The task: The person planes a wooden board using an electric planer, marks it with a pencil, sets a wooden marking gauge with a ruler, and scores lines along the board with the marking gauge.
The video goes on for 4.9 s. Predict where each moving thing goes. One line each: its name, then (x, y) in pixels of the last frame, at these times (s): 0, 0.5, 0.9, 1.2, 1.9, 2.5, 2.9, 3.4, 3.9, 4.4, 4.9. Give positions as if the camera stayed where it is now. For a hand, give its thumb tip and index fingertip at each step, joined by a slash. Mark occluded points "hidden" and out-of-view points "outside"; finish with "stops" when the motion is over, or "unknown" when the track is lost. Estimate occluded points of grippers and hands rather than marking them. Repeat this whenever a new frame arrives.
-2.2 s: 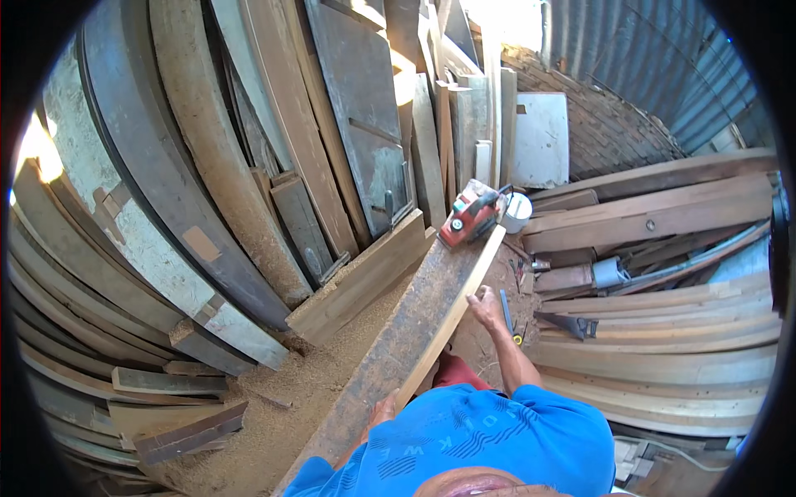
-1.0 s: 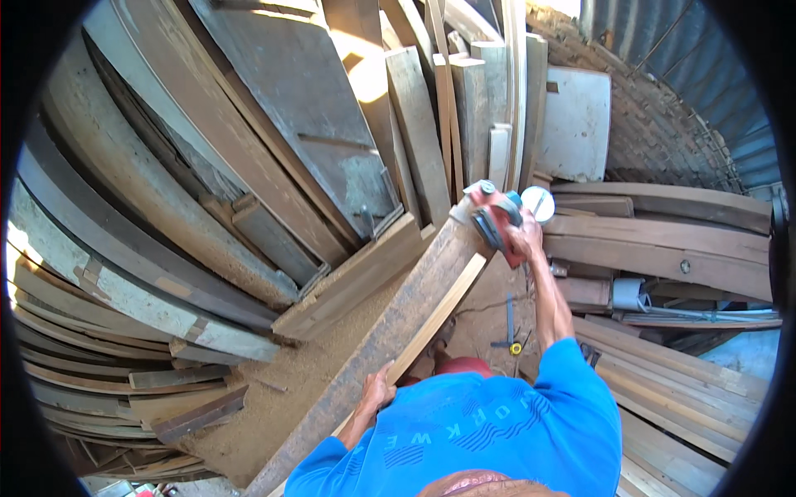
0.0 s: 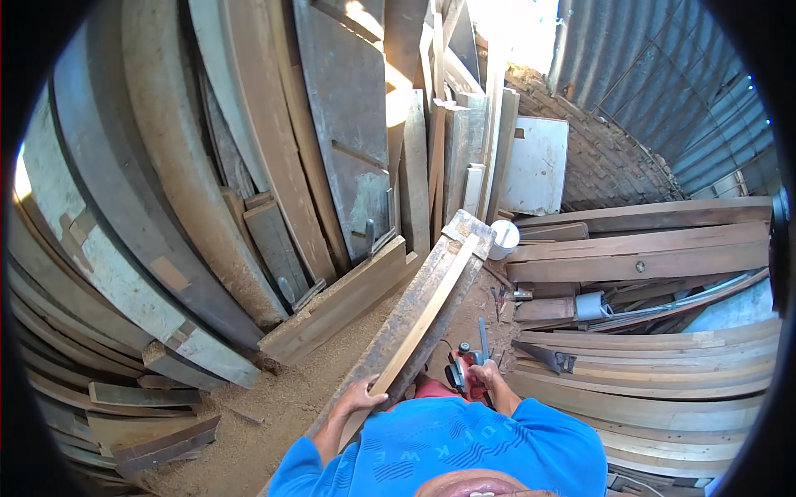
red electric planer: (469, 373) (450, 384) (462, 395) (480, 382) (473, 337) stops
long pale wooden board: (400, 355) (392, 366) (406, 336) (409, 326) (355, 295) (373, 303) (401, 320) (388, 371) (379, 385) (375, 379) (347, 418)
dark pencil: hidden hidden hidden (499, 360) (499, 360) (495, 357) (486, 375) (440, 342) (409, 329) (400, 326) (406, 361)
left hand: (386, 399)/(377, 375) (379, 400)/(370, 367) (399, 355)/(411, 325) (393, 353)/(406, 324) (365, 355)/(350, 339) (379, 353)/(369, 332) (393, 347)/(381, 332) (360, 428)/(346, 408) (335, 466)/(328, 441) (331, 463)/(324, 441) (331, 459)/(319, 433)
right hand: (471, 370)/(472, 375) (452, 385)/(460, 377) (458, 398)/(464, 397) (472, 385)/(481, 369) (478, 350)/(481, 346) (490, 360)/(488, 363) (480, 386)/(479, 388) (432, 348)/(440, 355) (400, 339)/(416, 345) (393, 337)/(405, 337) (403, 359)/(412, 359)

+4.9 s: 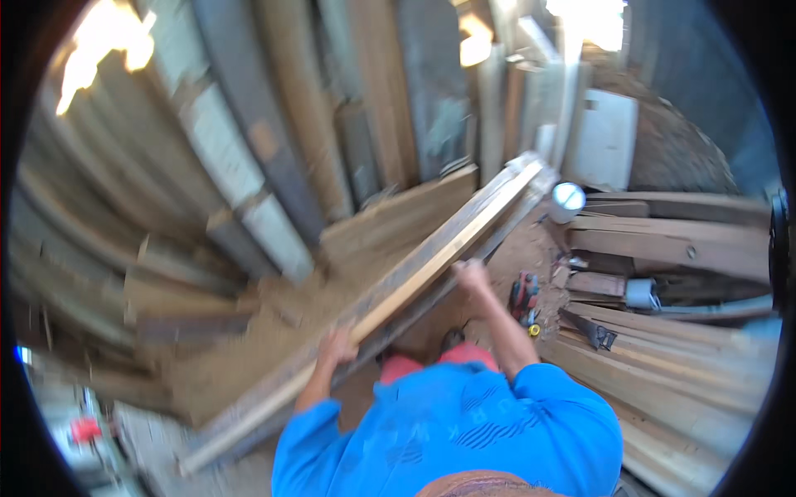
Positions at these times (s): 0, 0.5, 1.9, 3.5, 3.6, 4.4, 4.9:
long pale wooden board: (386, 308) (314, 369) (295, 381) (369, 346) (369, 342) (435, 279) (435, 279)
dark pencil: (458, 266) (416, 305) (342, 376) (393, 368) (398, 370) (517, 383) hidden
left hand: (354, 347)/(353, 317) (352, 353)/(334, 333) (278, 405)/(266, 395) (330, 400)/(325, 368) (339, 395)/(335, 364) (421, 318)/(428, 280) (419, 308)/(432, 268)
right hand: (456, 262)/(464, 269) (399, 305)/(400, 305) (339, 379)/(340, 378) (384, 366)/(389, 373) (392, 368)/(397, 375) (515, 391)/(516, 385) (482, 398)/(480, 398)

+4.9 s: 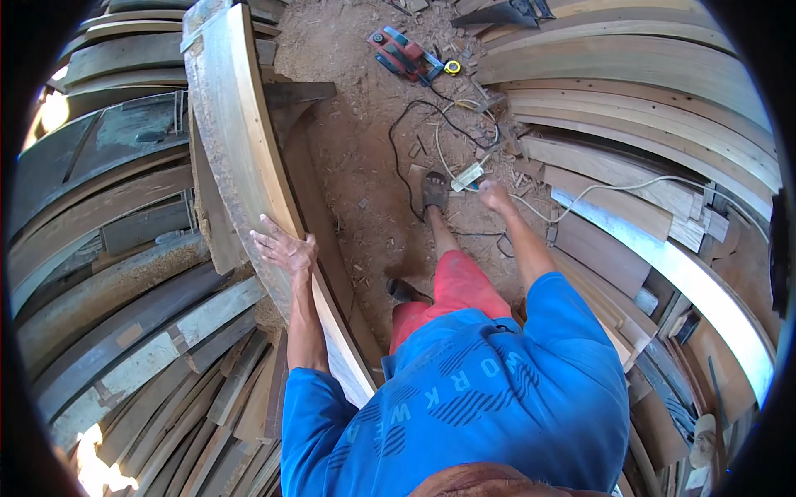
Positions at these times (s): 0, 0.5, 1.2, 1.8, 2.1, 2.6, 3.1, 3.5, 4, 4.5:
wooden marking gauge: (488, 103) (488, 103) (488, 103) (488, 103) (488, 103) (491, 135) (461, 211) (363, 407) (290, 426) (288, 423)
left hand: (306, 238)/(259, 217) (300, 242)/(264, 221) (293, 251)/(247, 234) (295, 256)/(247, 238) (297, 255)/(253, 237) (302, 253)/(257, 230) (309, 227)/(273, 202) (348, 270)/(317, 251) (275, 339)/(280, 311) (258, 438)/(253, 425)
right hand: (478, 194)/(478, 192) (494, 196)/(494, 198) (508, 173)/(513, 166) (480, 161)/(482, 162) (476, 167)/(480, 164) (498, 159)/(501, 158) (483, 183)/(483, 183) (437, 274)/(434, 266) (352, 415)/(345, 400) (344, 434)/(338, 421)

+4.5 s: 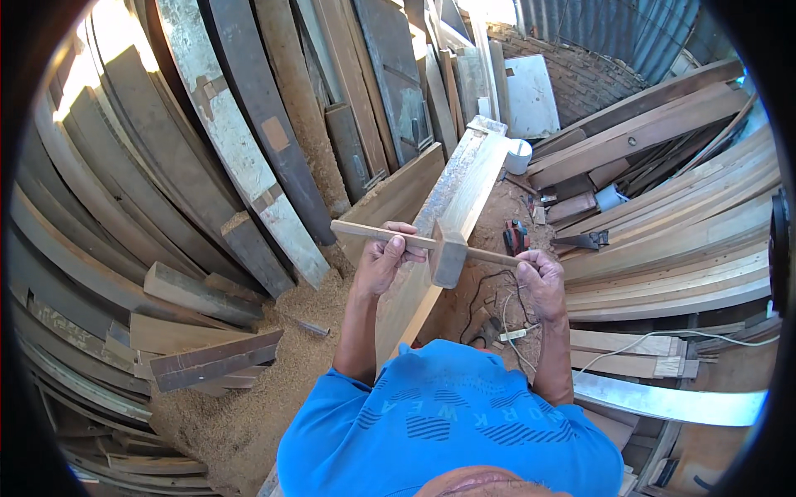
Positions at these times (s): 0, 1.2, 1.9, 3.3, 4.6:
wooden marking gauge: (446, 252) (423, 254) (427, 257) (430, 271) (420, 252)
left hand: (393, 236)/(409, 226) (348, 245)/(349, 233) (342, 257)/(342, 241) (350, 274)/(341, 238) (351, 262)/(349, 242)

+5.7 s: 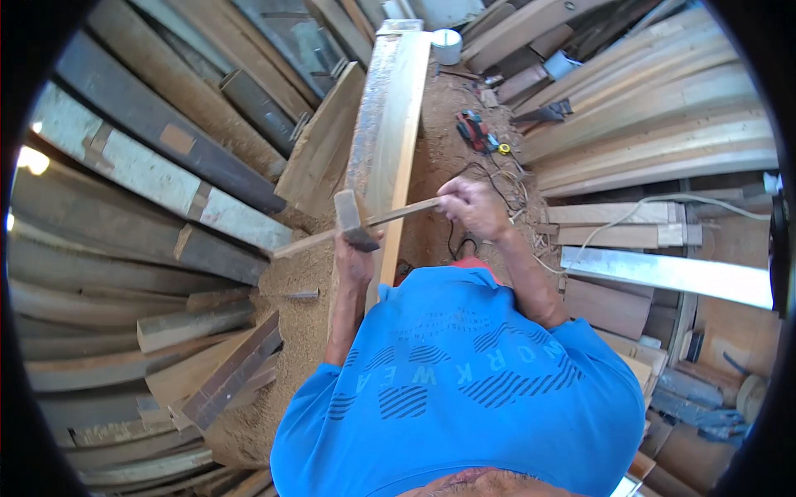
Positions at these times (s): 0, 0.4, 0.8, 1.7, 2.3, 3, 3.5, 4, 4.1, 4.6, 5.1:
wooden marking gauge: (356, 224) (380, 227) (387, 194) (384, 166) (387, 154) (363, 159) (375, 163) (388, 158) (389, 154) (396, 121) (381, 142)
steel try square ruler: hidden hidden hidden (491, 149) (491, 157) (501, 178) (518, 188) (527, 154) (539, 139) (538, 106) (490, 145)
left hand: (341, 228)/(352, 210) (358, 221)/(371, 210) (371, 183)/(384, 180) (378, 156)/(377, 169) (385, 150)/(383, 164) (367, 156)/(352, 163) (366, 146)/(370, 158) (380, 142)/(388, 152) (383, 139)/(393, 148) (372, 108)/(401, 113) (359, 125)/(385, 123)
right hand: (442, 198)/(441, 196) (442, 216)/(444, 223) (493, 173)/(488, 179) (496, 153)/(499, 154) (493, 164)/(496, 167) (512, 191)/(513, 189) (502, 202)/(506, 201) (526, 172)/(525, 177) (535, 164)/(532, 168) (571, 129)/(574, 147) (539, 144)/(553, 159)

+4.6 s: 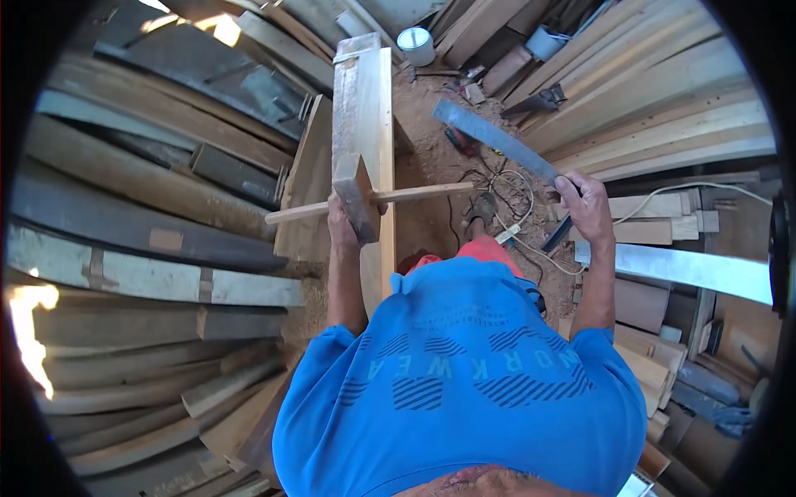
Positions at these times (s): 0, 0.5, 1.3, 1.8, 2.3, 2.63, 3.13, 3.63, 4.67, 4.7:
wooden marking gauge: (357, 199) (340, 243) (345, 238) (350, 239) (349, 243) (348, 246) (350, 240) (352, 235) (370, 222) (377, 217)
steel try square ruler: (512, 149) (457, 223) (446, 224) (446, 228) (444, 231) (441, 230) (443, 226) (445, 227) (519, 203) (528, 203)
left hand: (327, 193)/(360, 186) (312, 239)/(342, 214) (319, 230)/(338, 205) (327, 228)/(354, 218) (330, 231)/(354, 229) (329, 234)/(353, 228) (328, 229)/(358, 224) (333, 224)/(362, 223) (345, 210)/(377, 209) (352, 204)/(383, 204)
right hand: (555, 177)/(561, 193) (512, 218)/(533, 223) (497, 219)/(515, 226) (493, 226)/(513, 233) (488, 227)/(506, 236) (483, 228)/(502, 236) (486, 223)/(505, 232) (487, 226)/(502, 236) (523, 232)/(519, 229) (530, 229)/(526, 227)

